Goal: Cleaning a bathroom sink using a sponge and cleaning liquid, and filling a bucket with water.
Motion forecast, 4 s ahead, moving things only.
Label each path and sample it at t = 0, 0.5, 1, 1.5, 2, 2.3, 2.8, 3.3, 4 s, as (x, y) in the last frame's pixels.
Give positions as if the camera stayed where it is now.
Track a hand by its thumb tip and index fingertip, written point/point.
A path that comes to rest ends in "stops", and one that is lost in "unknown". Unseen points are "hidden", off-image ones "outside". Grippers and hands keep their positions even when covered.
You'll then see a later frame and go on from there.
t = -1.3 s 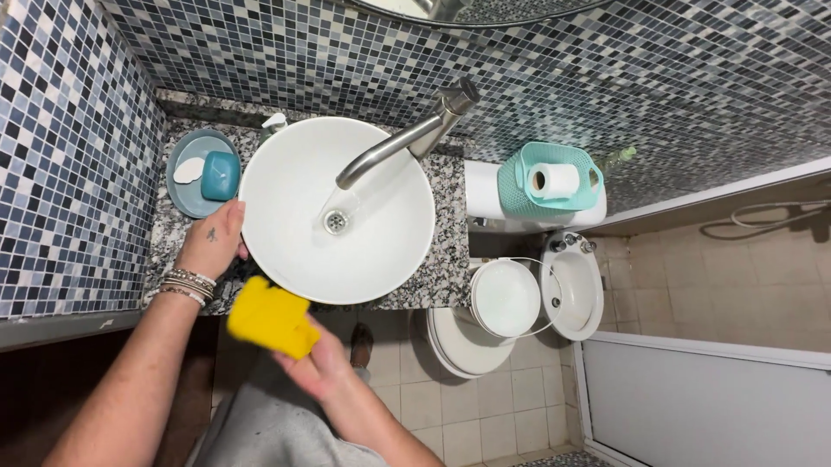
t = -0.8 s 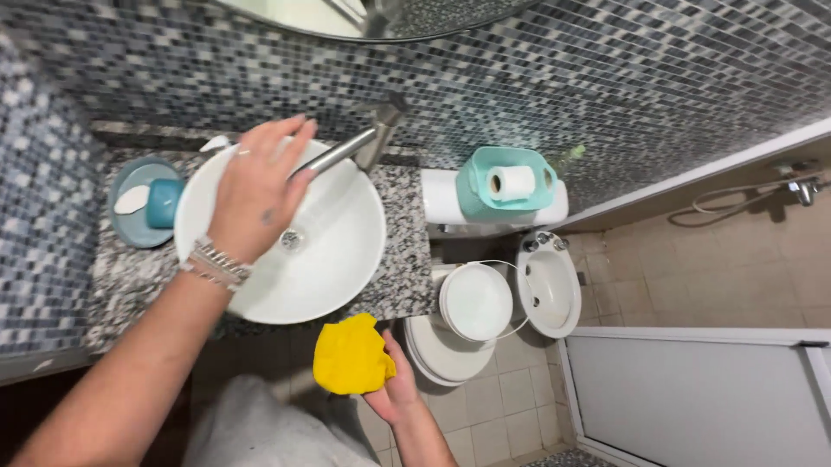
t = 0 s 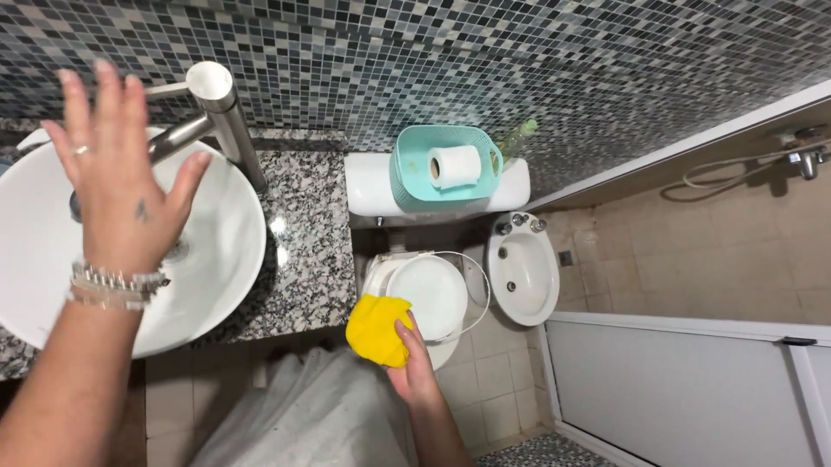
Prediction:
yellow sponge cloth: (379, 330) (443, 327) (431, 323) (421, 319) (413, 316) (450, 278) (397, 149) (404, 186) (381, 167)
teal plastic basket with toilet paper roll: (445, 167) (445, 167) (445, 167) (445, 161) (407, 188) (355, 270) (332, 326) (331, 329) (361, 262)
left hand: (210, 153)/(144, 84) (351, 297)/(352, 283) (372, 282)/(369, 276) (423, 172)/(397, 159) (388, 211)/(365, 175) (331, 302)/(305, 271) (300, 371)/(261, 334) (296, 367)/(259, 338) (346, 274)/(314, 243)
right hand: (400, 321)/(391, 301) (445, 321)/(452, 319) (407, 317)/(413, 301) (408, 316)/(420, 300) (409, 319)/(412, 312) (449, 274)/(454, 271) (395, 163)/(393, 156) (420, 192)/(410, 189) (422, 176)/(426, 164)

